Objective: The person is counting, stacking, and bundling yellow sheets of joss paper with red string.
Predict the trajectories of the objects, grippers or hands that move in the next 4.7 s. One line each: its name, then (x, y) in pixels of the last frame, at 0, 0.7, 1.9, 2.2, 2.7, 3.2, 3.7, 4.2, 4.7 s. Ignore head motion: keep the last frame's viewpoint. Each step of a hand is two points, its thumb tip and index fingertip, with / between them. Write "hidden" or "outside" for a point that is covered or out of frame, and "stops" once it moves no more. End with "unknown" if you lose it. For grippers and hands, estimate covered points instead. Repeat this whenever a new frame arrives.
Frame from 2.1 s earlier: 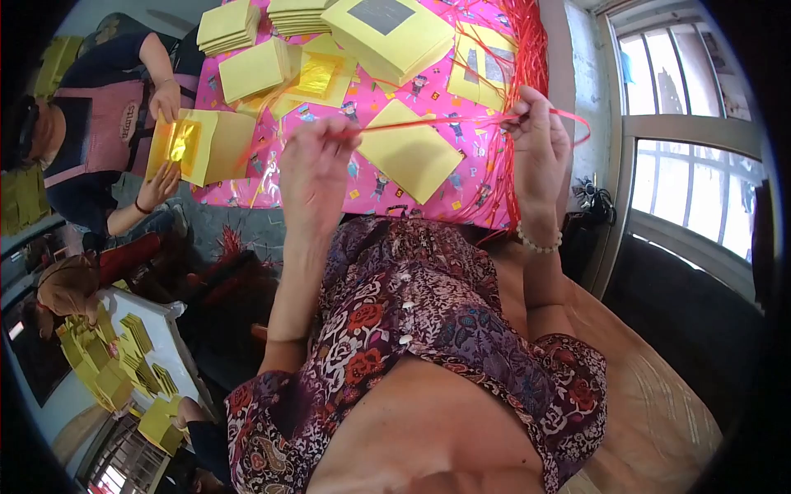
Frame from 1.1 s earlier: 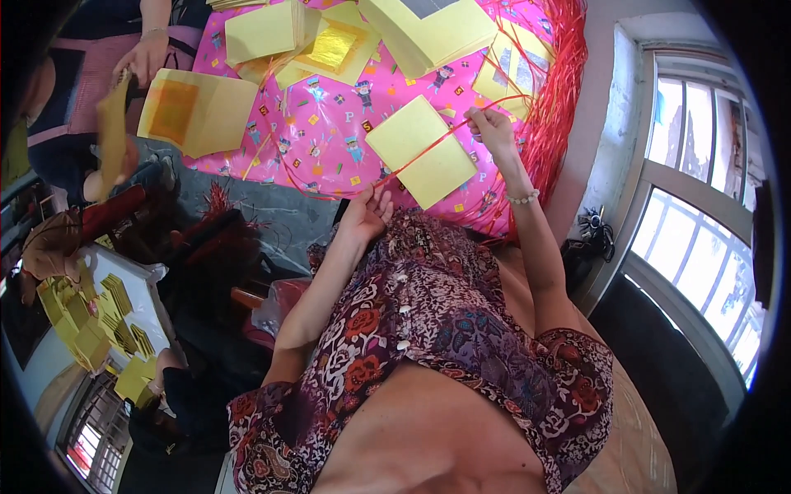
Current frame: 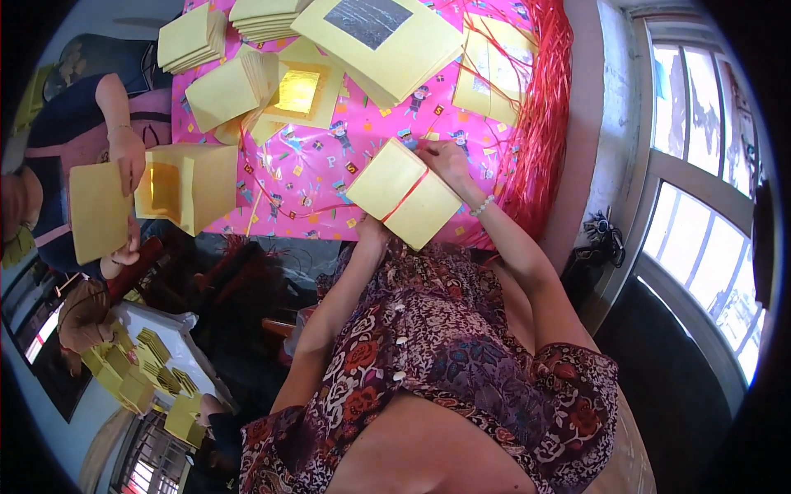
stack of folded yellow joss paper: (404, 193) (417, 180) (405, 196) stops
length of red string: (407, 195) (419, 179) (414, 157) (408, 155) (400, 155) (414, 166) (401, 188) (396, 190) (390, 181)
left hand: (370, 198)/(376, 196) (384, 188)/(394, 182) (406, 157)/(410, 150) (406, 149)/(403, 137) (399, 162)/(407, 153) (411, 159)/(417, 153) (386, 166)/(388, 160) (379, 162)/(376, 157) (374, 158)/(372, 152)
right hand: (417, 153)/(422, 148) (428, 141)/(424, 146) (427, 142)/(421, 140) (422, 156)/(423, 150) (402, 174)/(408, 169) (426, 155)/(436, 145) (415, 194)/(417, 186) (420, 208)/(422, 203) (434, 209)/(427, 211)

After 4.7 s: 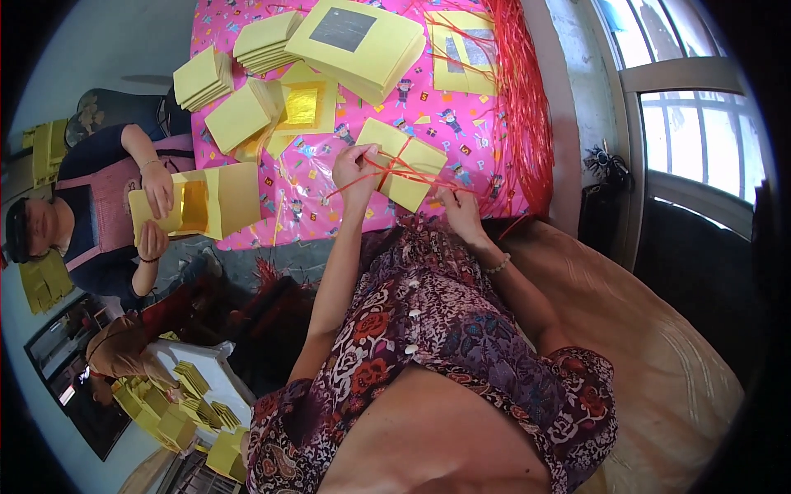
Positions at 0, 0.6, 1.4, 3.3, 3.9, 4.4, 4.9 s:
stack of folded yellow joss paper: (398, 164) (398, 164) (398, 164) (389, 140) (383, 146) stops
length of red string: (394, 169) (394, 157) (396, 160) (390, 139) (383, 144) (417, 137) (412, 138)
left hand: (375, 149)/(372, 146) (345, 137)/(355, 140) (339, 132)/(349, 135) (323, 120)/(338, 116) (358, 145)/(362, 137) (415, 143)/(420, 132) (423, 143)/(422, 130)
right hand: (441, 188)/(436, 194) (451, 187)/(444, 199) (452, 183)/(445, 193) (445, 136)/(437, 134) (433, 137)/(428, 132) (432, 141)/(434, 136) (427, 141)/(429, 135)

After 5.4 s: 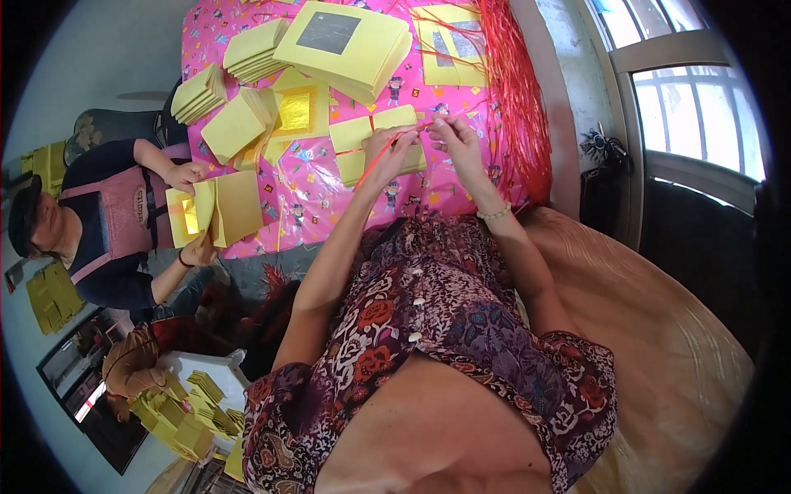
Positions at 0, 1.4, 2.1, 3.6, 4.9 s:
length of red string: (402, 135) (403, 139) (394, 143) (418, 130) (422, 145)
left hand: (412, 132)/(417, 128) (408, 136)/(410, 130) (394, 147)/(394, 143) (421, 134)/(414, 131) (424, 149)/(425, 145)
right hand: (436, 124)/(430, 123) (421, 129)/(431, 124) (440, 137)/(452, 137) (440, 137)/(448, 132) (426, 141)/(421, 136)

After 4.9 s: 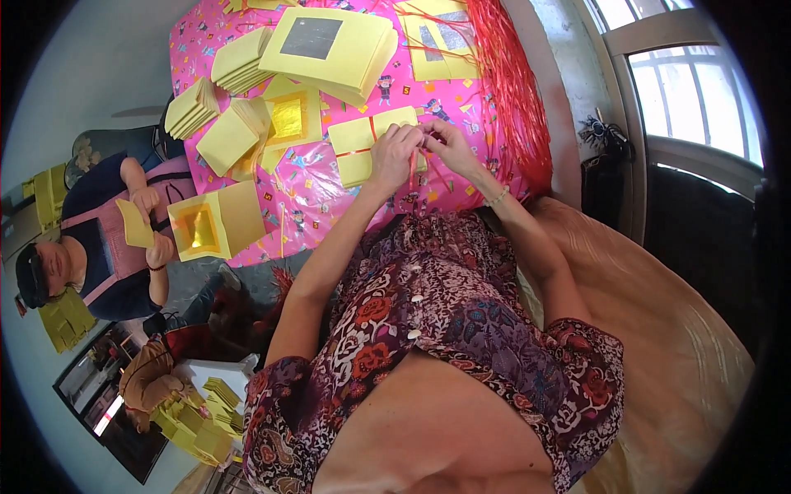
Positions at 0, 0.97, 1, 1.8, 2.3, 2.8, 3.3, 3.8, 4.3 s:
length of red string: (415, 143) (396, 142) (395, 142) (380, 148) (388, 160) (381, 148) stops
left hand: (418, 147)/(418, 143) (397, 143)/(392, 141) (395, 146)/(390, 143) (348, 158)/(328, 145) (370, 180)/(347, 157) (367, 193)/(342, 176) (369, 196)/(364, 189) stops
right hand: (419, 138)/(414, 133) (433, 134)/(432, 126) (433, 135)/(432, 127) (419, 152)/(424, 112) (415, 151)/(420, 120) (430, 172)/(432, 152) (420, 174)/(420, 168) stops

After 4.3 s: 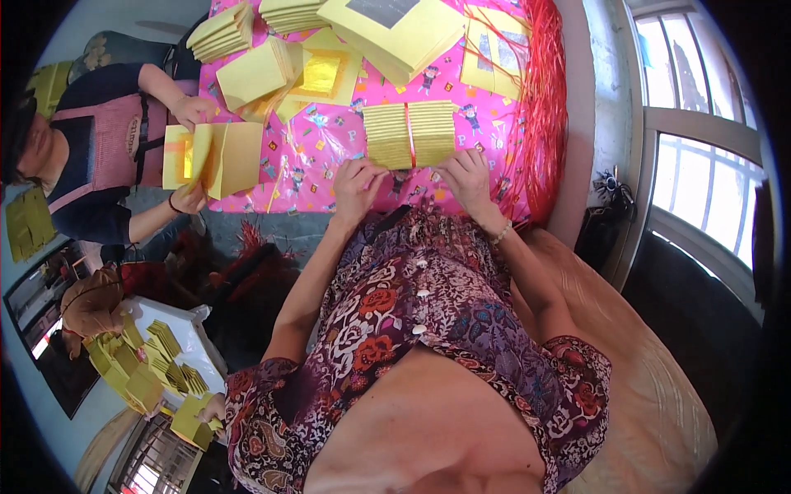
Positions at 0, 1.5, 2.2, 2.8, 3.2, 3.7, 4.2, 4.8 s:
stack of folded yellow joss paper: (410, 135) (409, 134) (409, 142) (410, 136) (391, 135) (363, 91) (370, 122) (378, 144)
length of red string: (410, 135) (409, 134) (409, 143) (410, 136) (380, 156) (368, 116) (371, 124) (378, 144)
left hand: (382, 174)/(381, 168) (400, 137)/(384, 104) (370, 120)/(374, 117) (360, 129)/(382, 124) (346, 142)/(377, 133) (279, 127)/(339, 93) (334, 151)/(350, 129) (363, 185)/(328, 159)
right hand: (438, 171)/(444, 163) (418, 135)/(432, 99) (459, 116)/(441, 111) (459, 126)/(445, 117) (435, 148)/(436, 97) (407, 97)/(406, 41) (415, 111)/(428, 85) (421, 156)/(425, 123)

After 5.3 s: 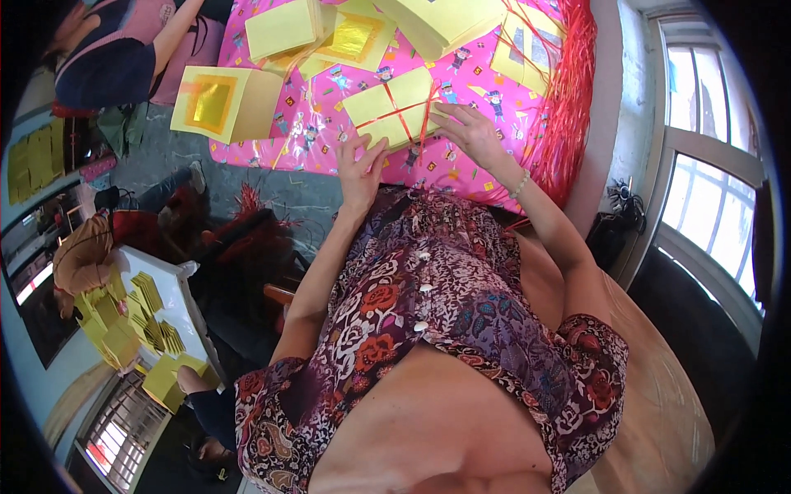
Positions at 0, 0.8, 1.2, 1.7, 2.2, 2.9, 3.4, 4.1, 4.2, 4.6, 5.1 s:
stack of folded yellow joss paper: (393, 111) (393, 113) (396, 113) (397, 120) (385, 118) outside outside outside stops
length of red string: (397, 111) (396, 115) (399, 115) (399, 121) (385, 123) outside outside outside stops
large stack of yellow paper with silver foil: (442, 16) (442, 16) (442, 16) (442, 16) (442, 16) (442, 16) (442, 16) (442, 16) (442, 16) (442, 16) (424, 3)
left hand: (385, 155)/(386, 140) (386, 157)/(386, 145) (386, 157)/(388, 146) (385, 139)/(337, 127) (363, 138)/(370, 125) outside outside outside outside (396, 61)/(400, 62) (375, 26)/(397, 32)
right hand: (441, 133)/(432, 113) (443, 135)/(434, 123) (444, 135)/(436, 124) (433, 122)/(443, 96) (430, 116)/(432, 99) outside (525, 154)/(519, 148) (529, 79)/(525, 74) (530, 65)/(524, 62) (502, 2)/(487, 13) outside/(469, 6)

